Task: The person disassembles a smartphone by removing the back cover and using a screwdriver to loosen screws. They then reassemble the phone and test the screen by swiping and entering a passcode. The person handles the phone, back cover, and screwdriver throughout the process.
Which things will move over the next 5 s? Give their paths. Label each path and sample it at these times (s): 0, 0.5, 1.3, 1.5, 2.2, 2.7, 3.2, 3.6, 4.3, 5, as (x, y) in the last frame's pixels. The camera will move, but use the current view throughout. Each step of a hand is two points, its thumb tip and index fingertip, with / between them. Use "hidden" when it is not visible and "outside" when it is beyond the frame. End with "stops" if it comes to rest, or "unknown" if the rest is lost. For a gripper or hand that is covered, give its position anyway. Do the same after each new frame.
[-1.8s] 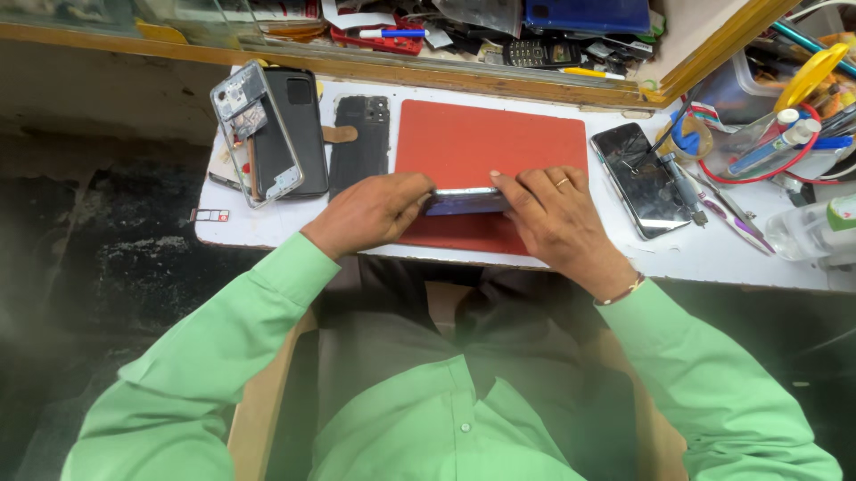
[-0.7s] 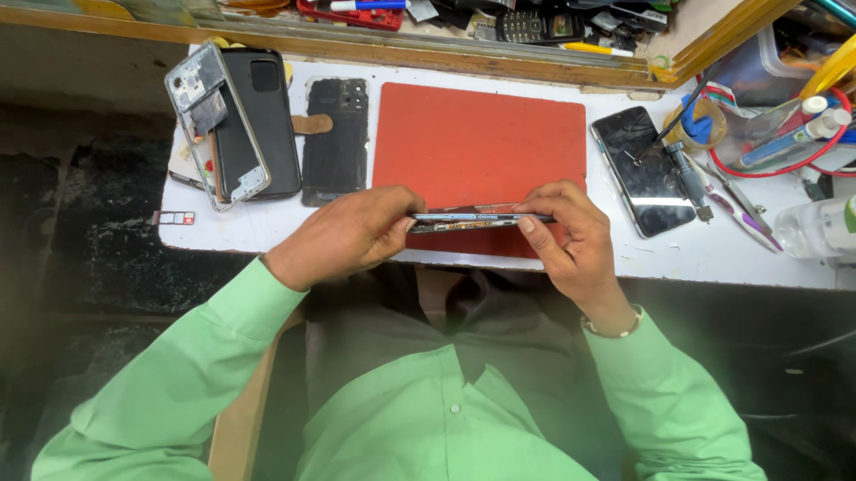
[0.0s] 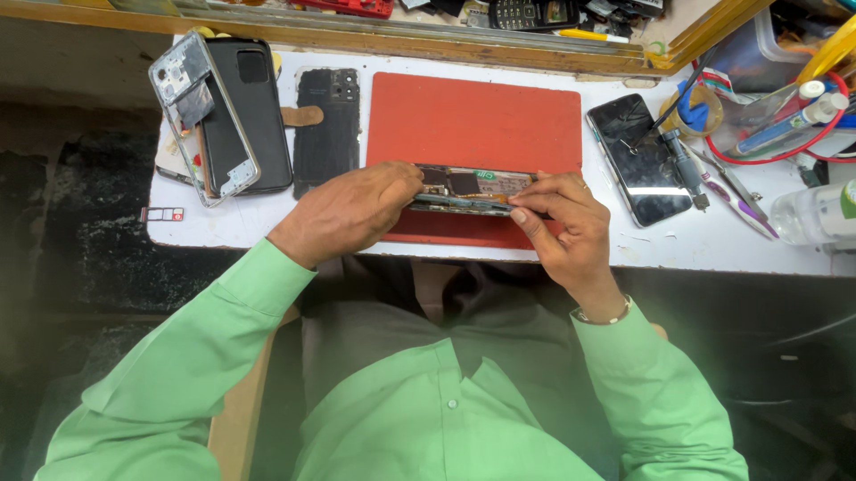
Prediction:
smartphone with exposed internals: (473, 190) (475, 196) (473, 203) (474, 202) (464, 165) (467, 162) (469, 164) (468, 164) (469, 173) (477, 175)
silver precision screwdriver: (686, 168) (686, 168) (686, 168) (686, 168) (686, 168) (686, 168) (686, 168) (686, 168) (627, 177) (649, 240)
left hand: (397, 201)/(412, 182) (402, 208)/(415, 192) (401, 226)/(413, 209) (403, 210)/(418, 192) (403, 157)/(401, 153) (406, 151)/(405, 147) (404, 151)/(408, 145) (405, 151)/(409, 147) (409, 160)/(413, 156) (418, 163)/(421, 159)
right hand: (514, 210)/(514, 200) (511, 214)/(513, 210) (502, 229)/(504, 224) (510, 217)/(512, 211) (507, 168)/(511, 170) (509, 164)/(512, 165) (525, 165)/(529, 150) (674, 192)/(681, 186) (640, 175)/(644, 162) (635, 208)/(651, 196)

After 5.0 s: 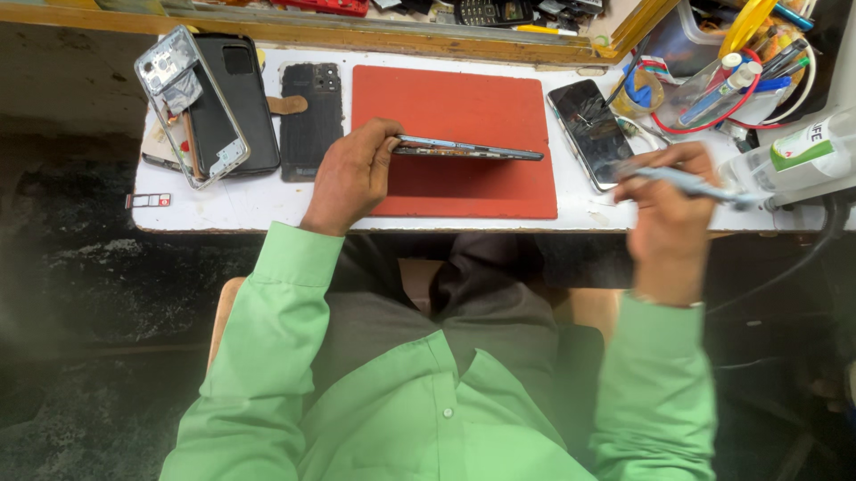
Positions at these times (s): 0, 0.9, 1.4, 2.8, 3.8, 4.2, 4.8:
silver precision screwdriver: (689, 184) (528, 177) (512, 154) (523, 164) (496, 157) (497, 161) (521, 157)
right hand: (647, 175)/(664, 159) (494, 176)/(511, 154) (479, 163)/(485, 141) (495, 167)/(504, 146) (471, 162)/(474, 141) (472, 165)/(474, 144) (498, 160)/(504, 140)

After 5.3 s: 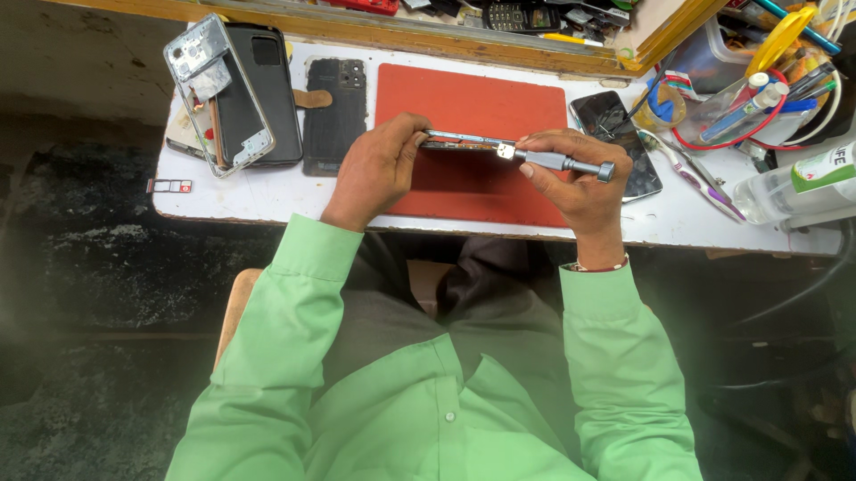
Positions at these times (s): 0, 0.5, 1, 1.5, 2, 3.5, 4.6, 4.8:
silver precision screwdriver: (554, 160) (554, 160) (553, 160) (553, 160) (550, 158) (530, 156) stops
right hand: (520, 165)/(529, 145) (520, 164)/(529, 145) (520, 164)/(528, 146) (520, 165)/(528, 147) (518, 162)/(526, 144) (498, 162)/(502, 141) stops

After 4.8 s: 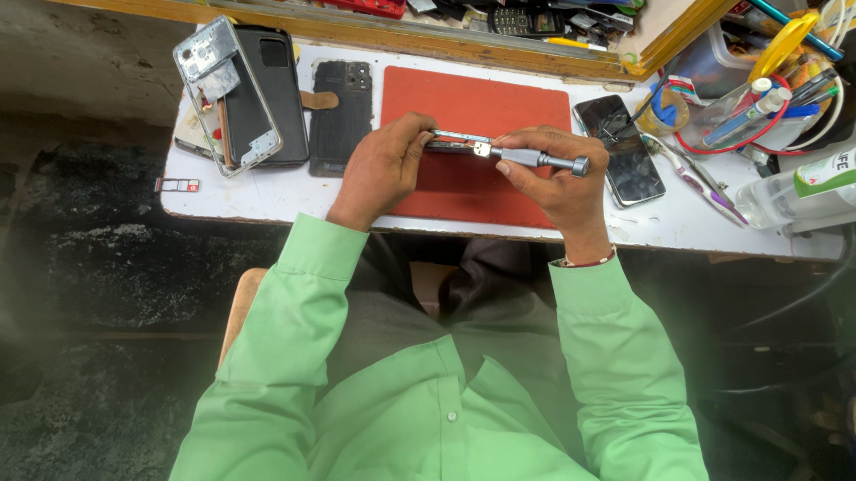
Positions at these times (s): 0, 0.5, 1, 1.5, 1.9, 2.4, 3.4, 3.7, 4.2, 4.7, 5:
smartphone with exposed internals: (491, 144) (491, 144) (491, 144) (490, 144) (490, 144) (482, 142) (481, 141) (481, 141) (482, 137) (468, 138) (464, 137)
silver precision screwdriver: (530, 158) (530, 158) (529, 158) (529, 157) (529, 155) (525, 144) (523, 136) (523, 136) (607, 126) (495, 135) (489, 131)
right hand: (499, 164)/(502, 144) (498, 163)/(503, 143) (499, 163)/(503, 143) (496, 163)/(501, 143) (498, 160)/(501, 143) (494, 154)/(497, 135) (494, 148)/(497, 129) (494, 150)/(497, 129) (585, 120)/(575, 122) (475, 147)/(477, 124) (474, 141)/(472, 124)

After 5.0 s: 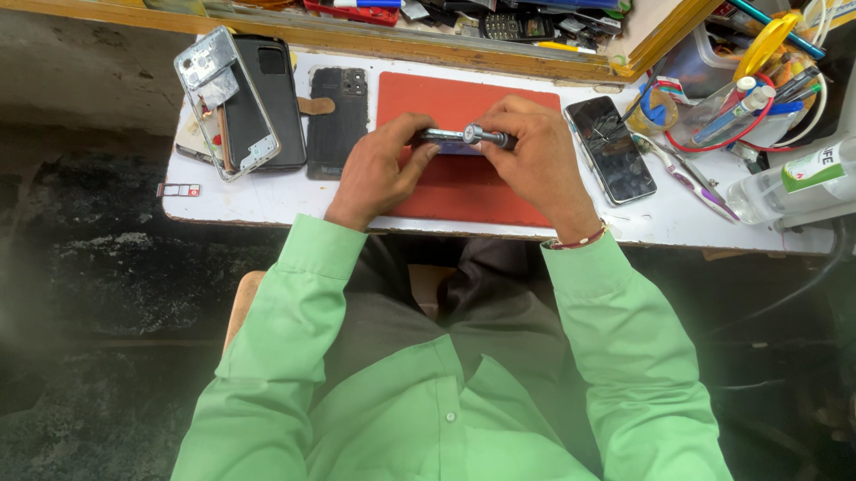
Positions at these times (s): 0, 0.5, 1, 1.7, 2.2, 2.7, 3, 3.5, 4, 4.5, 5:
silver precision screwdriver: (490, 136) (488, 133) (486, 135) (480, 139) (501, 130) (496, 132) (494, 134) (527, 117) (531, 120) (522, 126) (516, 133)
left hand: (435, 146)/(430, 125) (436, 144)/(433, 124) (436, 142)/(432, 123) (440, 142)/(435, 123) (437, 143)/(433, 125) (462, 140)/(459, 128) (461, 141)/(458, 130) (461, 137)/(458, 125) (458, 138)/(455, 126) (459, 138)/(453, 120) (418, 123)/(425, 121)
right hand: (475, 146)/(474, 129) (478, 142)/(481, 130) (474, 149)/(472, 124) (476, 143)/(470, 128) (480, 148)/(484, 124) (483, 136)/(485, 128) (483, 137)/(484, 130) (511, 121)/(500, 110) (522, 125)/(502, 112) (503, 137)/(500, 116) (503, 139)/(500, 121)

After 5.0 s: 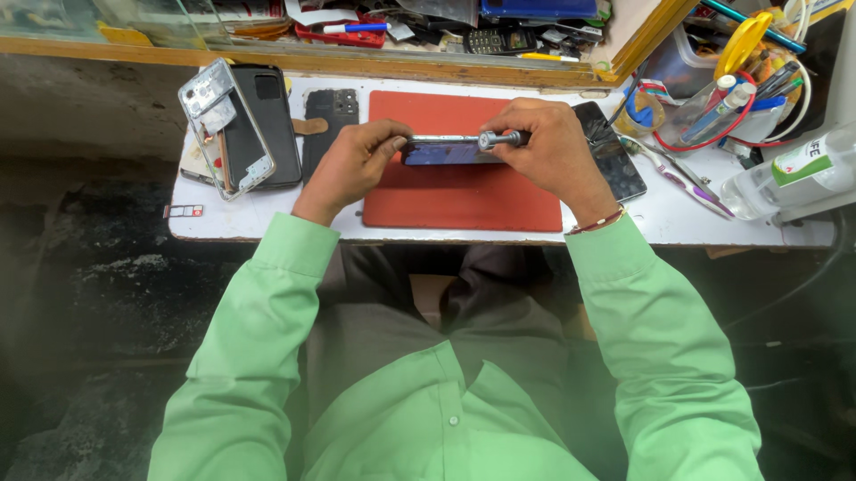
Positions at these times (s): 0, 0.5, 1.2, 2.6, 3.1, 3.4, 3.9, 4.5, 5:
smartphone with exposed internals: (460, 150) (465, 150) (466, 178) (466, 145) (486, 151) (482, 165) stops
silver precision screwdriver: (502, 139) (502, 148) (495, 222) (642, 156) stops
left hand: (408, 135)/(415, 132) (406, 136)/(410, 132) (390, 204)/(410, 189) (464, 195)/(461, 106) (478, 243)/(501, 146) (502, 153)/(446, 97) (506, 154)/(452, 93) (501, 154)/(449, 98) (506, 156)/(452, 101)
right hand: (492, 146)/(488, 129) (496, 155)/(486, 137) (492, 214)/(488, 199) (486, 165)/(486, 134) (510, 211)/(518, 185) (513, 228)/(517, 205) (518, 226)/(522, 204) (516, 223)/(519, 209) (520, 217)/(518, 214)

